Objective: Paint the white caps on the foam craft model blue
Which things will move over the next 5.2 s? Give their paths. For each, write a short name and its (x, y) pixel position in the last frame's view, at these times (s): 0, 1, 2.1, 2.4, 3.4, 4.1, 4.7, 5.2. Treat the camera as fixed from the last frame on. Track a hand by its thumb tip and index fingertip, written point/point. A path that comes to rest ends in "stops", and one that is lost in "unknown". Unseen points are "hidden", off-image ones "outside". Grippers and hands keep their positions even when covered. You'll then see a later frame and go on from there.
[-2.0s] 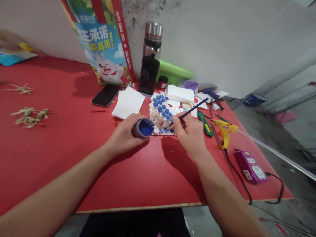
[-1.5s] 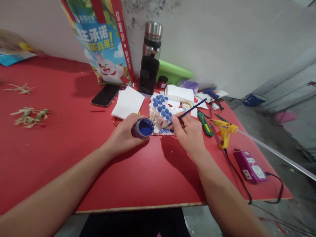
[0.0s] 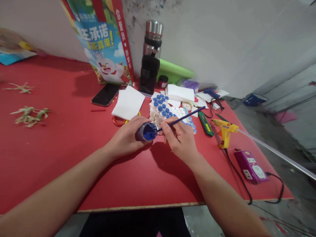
thin blue paintbrush: (180, 120) (194, 115) (187, 112) (187, 112) (186, 112) (186, 112) (180, 116) (180, 116)
right hand: (162, 124)/(161, 129) (176, 118)/(174, 124) (173, 116)/(174, 122) (173, 116)/(174, 122) (173, 117)/(174, 123) (172, 117)/(173, 123) (167, 119)/(168, 124) (166, 119)/(167, 125)

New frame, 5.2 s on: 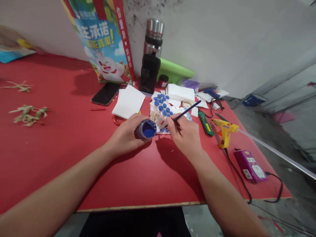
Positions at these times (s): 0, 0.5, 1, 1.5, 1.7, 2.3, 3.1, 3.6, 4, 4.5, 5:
small jar of blue paint: (147, 130) (145, 127) (143, 126) stops
thin blue paintbrush: (181, 115) (191, 114) (182, 114) (179, 115) (179, 114) (178, 115) (181, 115) (183, 114) (185, 113) (188, 113) (183, 115)
left hand: (150, 136)/(151, 123) (148, 134)/(149, 121) (145, 132)/(147, 119) (146, 133)/(147, 121) (146, 133)/(148, 121) (146, 133)/(148, 120) (146, 132)/(148, 123) (146, 133)/(148, 120) (146, 133)/(147, 120) (147, 132)/(148, 119) (148, 130)/(147, 119)
right hand: (167, 119)/(168, 124) (169, 114)/(174, 122) (163, 116)/(167, 121) (161, 117)/(165, 122) (161, 116)/(165, 121) (161, 116)/(165, 123) (164, 117)/(167, 124) (166, 117)/(169, 124) (168, 116)/(172, 123) stops

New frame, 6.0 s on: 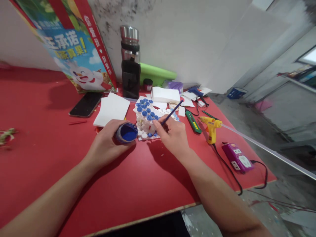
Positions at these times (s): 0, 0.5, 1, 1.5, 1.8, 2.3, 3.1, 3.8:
small jar of blue paint: (126, 134) (126, 133) (124, 129) (122, 131) (126, 134) (129, 136) stops
thin blue paintbrush: (169, 116) (171, 116) (173, 119) (209, 120) (194, 115) (174, 121) (164, 125) (168, 123)
left hand: (135, 139)/(131, 126) (134, 138)/(130, 126) (132, 135)/(128, 121) (132, 136)/(126, 121) (134, 139)/(131, 127) (135, 142)/(134, 128) stops
right hand: (154, 121)/(158, 128) (155, 120)/(160, 127) (156, 120)/(160, 126) (183, 114)/(177, 120) (174, 110)/(175, 114) (155, 122)/(157, 129) (146, 130)/(147, 134) (151, 125)/(152, 131)

